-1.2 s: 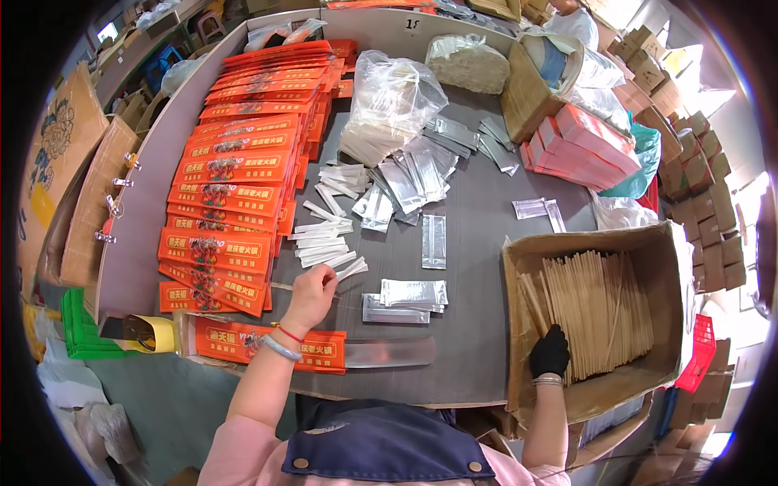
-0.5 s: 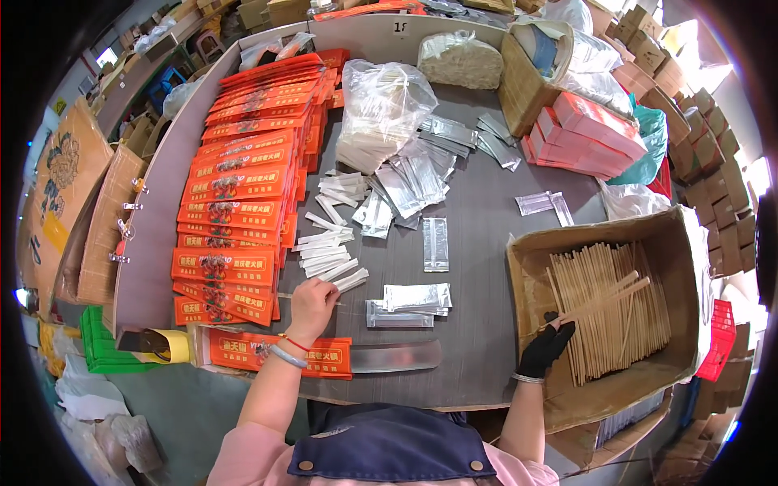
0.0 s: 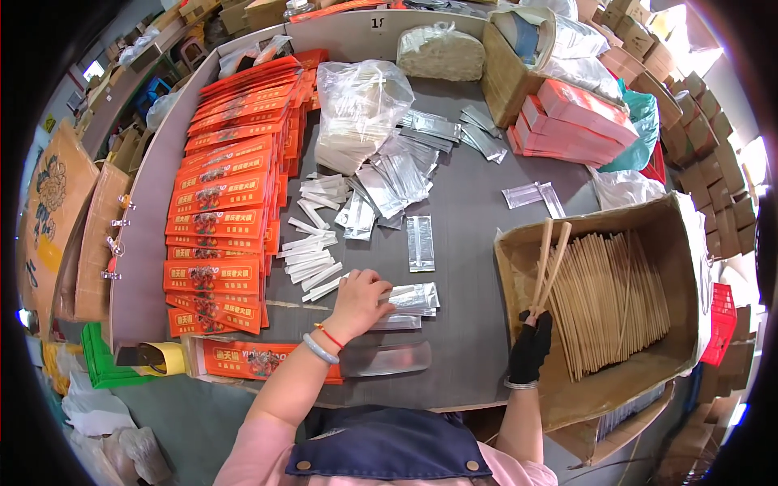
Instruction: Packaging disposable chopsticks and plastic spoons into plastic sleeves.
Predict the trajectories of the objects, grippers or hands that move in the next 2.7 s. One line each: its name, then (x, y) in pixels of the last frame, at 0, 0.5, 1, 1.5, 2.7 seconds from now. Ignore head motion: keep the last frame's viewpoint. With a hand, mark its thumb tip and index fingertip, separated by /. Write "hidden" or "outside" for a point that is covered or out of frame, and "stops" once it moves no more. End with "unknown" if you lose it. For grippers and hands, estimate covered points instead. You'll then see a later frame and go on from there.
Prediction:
pair of wooden chopsticks: (548, 270) (400, 328) (388, 352) hidden hidden
orange printed sleeve: (270, 361) (270, 361) (285, 362) (248, 332) (217, 311)
silvery plastic packet: (408, 298) (389, 360) (376, 361) hidden hidden
small white wrapped stick: (351, 321) (372, 358) hidden hidden hidden
left hand: (389, 307)/(387, 292) (366, 369)/(360, 351) (366, 380)/(361, 342) (323, 351)/(326, 342) (323, 291)/(320, 286)
right hand: (530, 317)/(528, 313) (463, 347)/(459, 332) (435, 353)/(437, 339) (412, 368)/(424, 332) (544, 325)/(560, 320)

